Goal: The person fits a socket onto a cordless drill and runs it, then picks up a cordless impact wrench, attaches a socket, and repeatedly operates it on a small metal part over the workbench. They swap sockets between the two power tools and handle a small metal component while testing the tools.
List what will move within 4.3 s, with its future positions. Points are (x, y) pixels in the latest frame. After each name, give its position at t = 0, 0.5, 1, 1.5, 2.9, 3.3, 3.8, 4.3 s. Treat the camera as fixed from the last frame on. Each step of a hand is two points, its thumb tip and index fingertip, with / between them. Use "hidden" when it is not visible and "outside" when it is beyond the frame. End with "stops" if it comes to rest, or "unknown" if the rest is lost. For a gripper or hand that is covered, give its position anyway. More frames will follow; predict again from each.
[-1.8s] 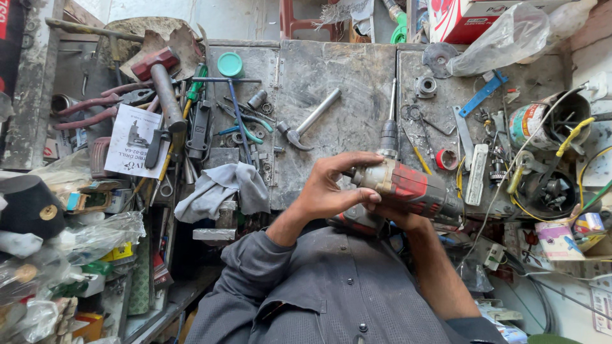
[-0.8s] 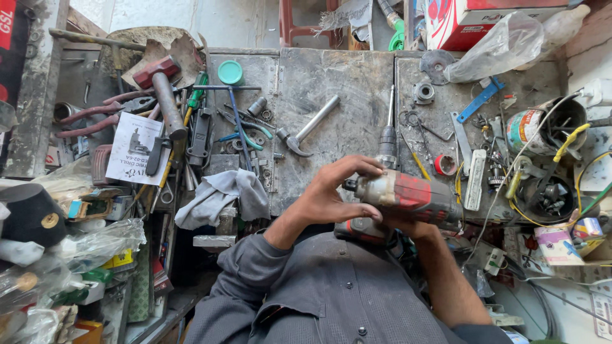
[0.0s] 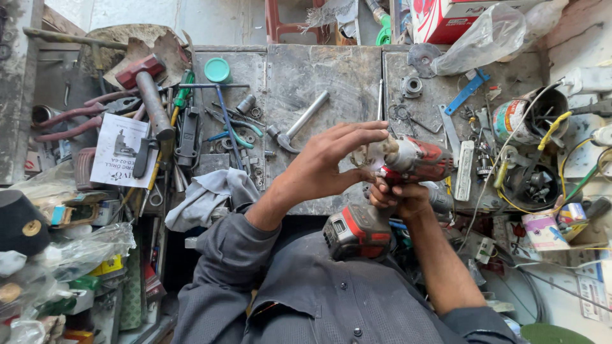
red and black cordless impact wrench: (409, 161) (416, 167) (432, 180) (420, 175) (404, 167) (400, 175) stops
translucent plastic nose cover: (368, 153) (338, 168) (332, 191) (333, 182) (317, 181) (335, 188) hidden hidden
left hand: (371, 179)/(384, 136) (348, 195)/(342, 145) (334, 215)/(337, 167) (338, 213)/(335, 165) (313, 194)/(319, 162) (367, 210)/(352, 158) (357, 189)/(342, 173) (354, 181)/(346, 169)
right hand: (396, 187)/(380, 181) (401, 197)/(369, 159) (417, 220)/(384, 187) (402, 212)/(369, 183) (386, 200)/(363, 180) (381, 211)/(362, 192) (377, 212)/(358, 191) (376, 208)/(361, 195)

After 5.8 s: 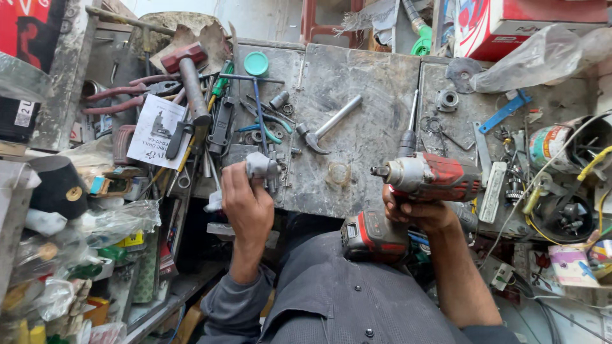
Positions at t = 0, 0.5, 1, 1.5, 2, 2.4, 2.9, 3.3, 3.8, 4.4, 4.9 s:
red and black cordless impact wrench: (430, 179) (417, 183) (419, 186) (416, 186) (413, 187) (420, 191) (427, 189) (423, 190) (422, 192) stops
light gray cloth rag: (254, 170) (375, 200) (380, 190) (379, 186) (377, 186) (380, 191) (346, 181) (373, 195) (374, 203) (376, 208) (378, 210)
left hand: (257, 177)/(251, 163) (380, 154)/(367, 171) (380, 159)/(365, 175) (378, 158)/(364, 174) (375, 163)/(366, 174) (381, 171)/(367, 179) (319, 152)/(343, 167) (373, 172)/(376, 176) (374, 177)/(376, 183) (373, 177)/(370, 186) (372, 178)/(361, 185)
right hand: (404, 210)/(389, 190) (391, 215)/(387, 207) (393, 218)/(387, 214) (392, 217)/(384, 211) (390, 219)/(384, 211) (393, 222)/(388, 215) (399, 222)/(381, 172) (396, 223)/(380, 180) stops

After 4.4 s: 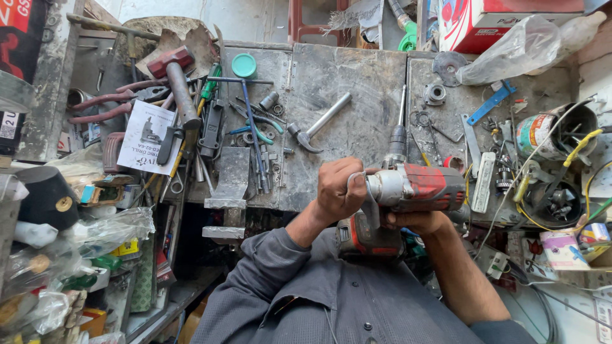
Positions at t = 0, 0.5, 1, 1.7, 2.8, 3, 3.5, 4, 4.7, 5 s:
light gray cloth rag: (369, 203) (371, 205) (372, 202) (365, 191) (348, 206) (368, 205) (369, 184) (368, 203) (378, 208) (382, 209)
left hand: (365, 173)/(363, 182) (364, 174)/(354, 182) (354, 174)/(349, 184) (373, 188)/(363, 181) (331, 182)/(336, 170) (355, 188)/(356, 174) (380, 198)/(359, 181) (366, 170)/(362, 175) (371, 181)/(367, 182) (371, 181)/(373, 180)
right hand: (388, 220)/(372, 175) (388, 220)/(372, 174) (388, 221)/(373, 174) (393, 221)/(372, 172) (408, 200)/(374, 176) (392, 225)/(374, 176) (382, 225)/(372, 187) (380, 217)/(369, 193) (386, 225)/(367, 176) (387, 225)/(371, 178)

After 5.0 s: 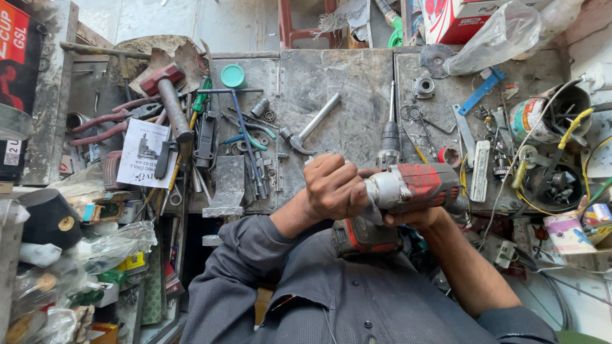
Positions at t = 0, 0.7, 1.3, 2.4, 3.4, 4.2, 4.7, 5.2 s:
red and black cordless impact wrench: (409, 187) (407, 186) (438, 187) (452, 185) (451, 192) (445, 195) (437, 198) (432, 199)
light gray cloth rag: (370, 205) (365, 202) (290, 178) (215, 185) (232, 184) stops
left hand: (363, 179)/(367, 177) (356, 174)/(355, 179) (283, 156)/(275, 175) (278, 164)/(251, 156) (391, 202)/(385, 175) (387, 206)/(383, 185) (382, 208)/(377, 188) (380, 206)/(374, 189)
right hand: (387, 222)/(367, 176) (385, 221)/(371, 183) (415, 218)/(386, 173) (421, 217)/(399, 169) (418, 227)/(398, 177) (415, 229)/(394, 177) (410, 233)/(387, 180) (404, 231)/(382, 179)

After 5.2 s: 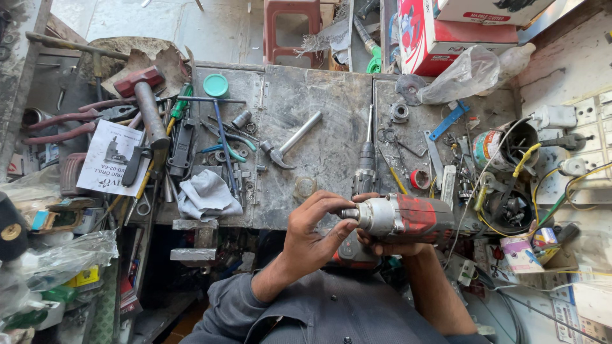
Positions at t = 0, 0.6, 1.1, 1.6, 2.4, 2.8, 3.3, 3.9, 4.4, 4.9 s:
red and black cordless impact wrench: (404, 218) (405, 216) (405, 218) (405, 218) (405, 215) (420, 206) (410, 204) (401, 206) (403, 203) (388, 202)
light gray cloth rag: (208, 195) (208, 195) (208, 195) (208, 195) (208, 195) (227, 195) (225, 189) stops
left hand: (356, 224)/(351, 206) (356, 222)/(351, 204) (357, 223)/(352, 205) (356, 224)/(352, 207) (357, 219)/(354, 201) (244, 182)/(223, 170) (188, 181)/(186, 188) (218, 186)/(190, 180) (326, 202)/(315, 175) (331, 205)/(329, 185)
right hand: (378, 249)/(358, 197) (380, 247)/(360, 195) (380, 248)/(360, 196) (378, 249)/(360, 198) (380, 247)/(361, 195) (396, 239)/(376, 188) (386, 237)/(367, 187) (380, 236)/(361, 188) (380, 233)/(363, 187) (370, 231)/(353, 210)

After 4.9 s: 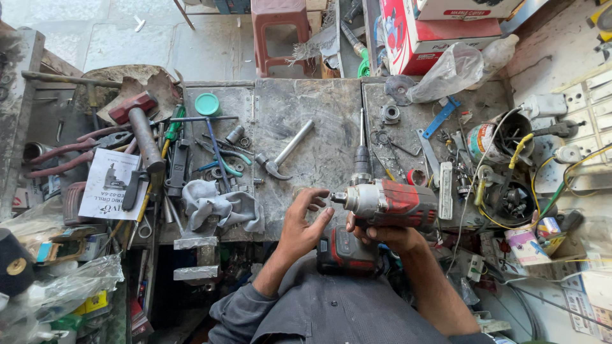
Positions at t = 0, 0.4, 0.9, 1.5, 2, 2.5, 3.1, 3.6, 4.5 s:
red and black cordless impact wrench: (387, 204) (387, 203) (396, 202) (400, 200) (398, 200) (398, 199) (398, 197) (408, 196) (403, 195)
left hand: (331, 211)/(327, 191) (326, 213)/(323, 195) (322, 214)/(318, 198) (320, 213)/(316, 198) (322, 211)/(317, 196) (324, 213)/(319, 198) (322, 213)/(319, 200) (298, 190)/(307, 196) (314, 191)/(315, 166)
right hand: (372, 234)/(354, 214) (370, 229)/(352, 207) (371, 235)/(354, 188) (373, 231)/(361, 200) (371, 231)/(360, 196) (373, 229)/(365, 221) (373, 230)/(361, 215) (380, 226)/(371, 207) (383, 225)/(365, 213)

